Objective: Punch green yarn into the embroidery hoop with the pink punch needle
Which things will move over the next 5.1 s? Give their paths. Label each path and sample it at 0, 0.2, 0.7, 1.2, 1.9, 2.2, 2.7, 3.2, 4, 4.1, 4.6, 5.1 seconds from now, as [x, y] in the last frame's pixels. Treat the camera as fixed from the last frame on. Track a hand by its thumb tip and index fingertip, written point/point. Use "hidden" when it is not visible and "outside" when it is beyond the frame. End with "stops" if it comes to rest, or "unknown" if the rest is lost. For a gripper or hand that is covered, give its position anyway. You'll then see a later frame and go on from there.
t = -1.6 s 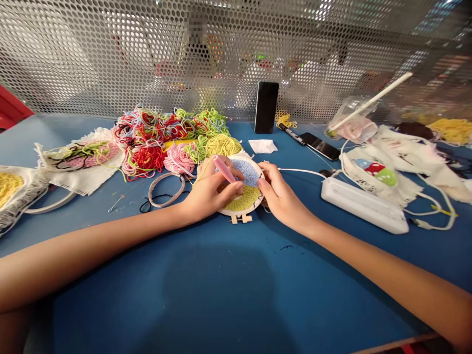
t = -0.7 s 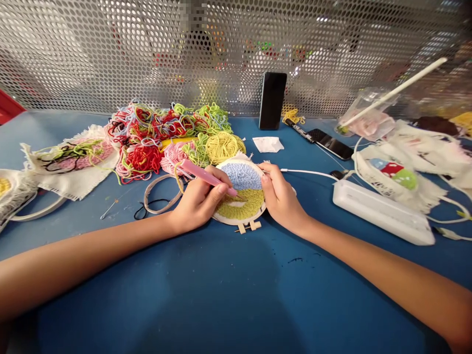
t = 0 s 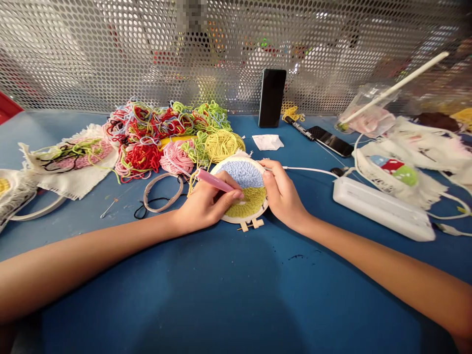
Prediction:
pink punch needle: [219, 184] [237, 197] [216, 179] [222, 169] [216, 170] [211, 168] [209, 167] [215, 171] [223, 175] [219, 173] [216, 173] [233, 186]
embroidery hoop with blue and green stitched fabric: [241, 189] [240, 189] [238, 178] [243, 182] [244, 192] stops
left hand: [239, 195]/[243, 196] [250, 202]/[249, 202] [240, 182]/[246, 182] [246, 177]/[252, 181] [235, 174]/[238, 177] [230, 172]/[231, 175] [228, 170]/[229, 176] [235, 175]/[237, 181] [243, 180]/[248, 183] [239, 177]/[245, 181] [237, 178]/[241, 183] [252, 192]/[255, 195]
right hand: [266, 173]/[256, 165] [267, 173]/[257, 165] [291, 176]/[285, 174] [278, 171]/[270, 181] [267, 179]/[258, 182] [266, 179]/[258, 182] [267, 179]/[259, 183] [267, 180]/[258, 181] [269, 177]/[270, 176] [269, 177]/[272, 178] [270, 176]/[272, 179] [272, 180]/[276, 182]

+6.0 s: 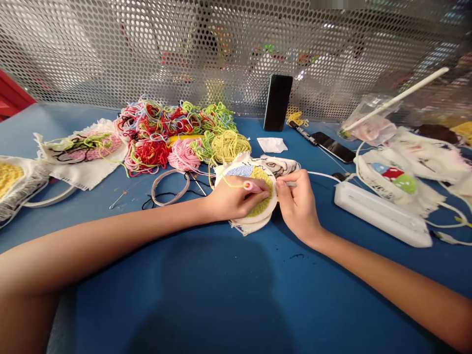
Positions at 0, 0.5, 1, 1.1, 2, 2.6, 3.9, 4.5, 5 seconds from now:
pink punch needle: [254, 188] [242, 176] [235, 169] [234, 167] [227, 162] [247, 182] [238, 174] [228, 162] [238, 171]
left hand: [268, 195]/[266, 199] [256, 177]/[257, 187] [249, 165]/[246, 177] [245, 160]/[242, 172] [238, 153]/[235, 168] [264, 192]/[261, 198] [255, 182]/[253, 192] [241, 159]/[239, 172] [256, 183]/[253, 194]

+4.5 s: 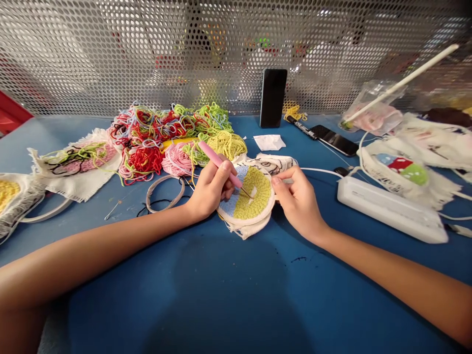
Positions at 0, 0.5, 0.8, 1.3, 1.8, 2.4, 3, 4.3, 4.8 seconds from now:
pink punch needle: [221, 165] [232, 174] [238, 179] [222, 165] [229, 172] [228, 171] [227, 173] [237, 178] [244, 161]
embroidery hoop with blue and green stitched fabric: [246, 193] [249, 193] [249, 194] [248, 192] [250, 193] [250, 194] [251, 194] [252, 190] [256, 180]
left hand: [233, 162]/[233, 175] [251, 186]/[249, 197] [253, 186]/[252, 199] [235, 163]/[234, 176] [246, 180]/[244, 191] [242, 172]/[242, 186] [242, 178]/[240, 190] [241, 195]/[234, 194] [204, 120]/[204, 112]
right hand: [273, 180]/[277, 185] [275, 180]/[278, 184] [275, 180]/[278, 184] [274, 179]/[278, 183] [277, 178]/[280, 183] [277, 178]/[279, 182] [276, 178]/[280, 181] [282, 171]/[275, 174] [289, 168]/[276, 162]

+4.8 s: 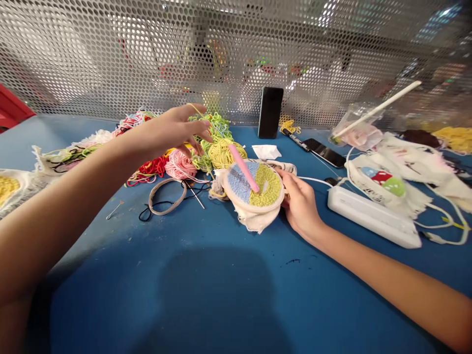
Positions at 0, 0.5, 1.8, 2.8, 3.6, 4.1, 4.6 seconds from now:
pink punch needle: [243, 168] [243, 168] [244, 171] [221, 171] [218, 171] [226, 181] [229, 183]
right hand: [285, 175]/[273, 170] [288, 172]/[278, 167] [278, 177]/[269, 172] [276, 179]/[277, 185] [276, 181]/[276, 185] [274, 181]/[277, 185] [272, 188]/[278, 189]

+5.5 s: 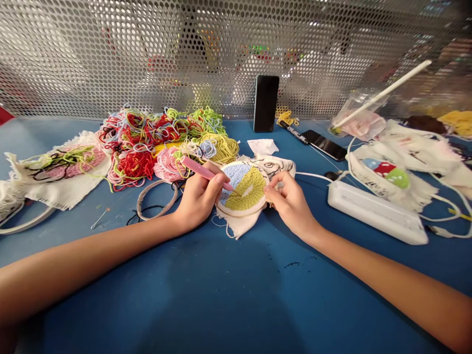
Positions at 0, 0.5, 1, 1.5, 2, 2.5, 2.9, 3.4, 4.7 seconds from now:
pink punch needle: [207, 174] [206, 174] [223, 202] [218, 176] [208, 173] [218, 180] [221, 177] [213, 174] [207, 169]
left hand: [223, 174]/[230, 186] [223, 175]/[228, 186] [241, 201]/[245, 202] [236, 179]/[238, 188] [225, 172]/[231, 183] [238, 183]/[239, 189] [240, 181]/[243, 188] [230, 175]/[235, 183] [226, 169]/[231, 180]

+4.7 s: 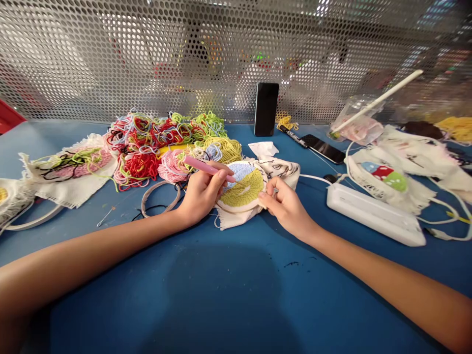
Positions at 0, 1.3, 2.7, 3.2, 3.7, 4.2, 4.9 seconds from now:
pink punch needle: [209, 169] [213, 172] [213, 169] [224, 176] [219, 170] [216, 171] [213, 162]
left hand: [228, 169]/[233, 181] [230, 173]/[233, 181] [231, 171]/[235, 178] [243, 182]/[245, 186] [238, 173]/[236, 175] [235, 171]/[229, 173] [229, 165]/[228, 168]
right hand: [260, 192]/[271, 197] [260, 192]/[272, 196] [258, 193]/[270, 196] [258, 194]/[269, 198] [259, 191]/[266, 190] [264, 186]/[267, 185] [261, 187]/[265, 185]

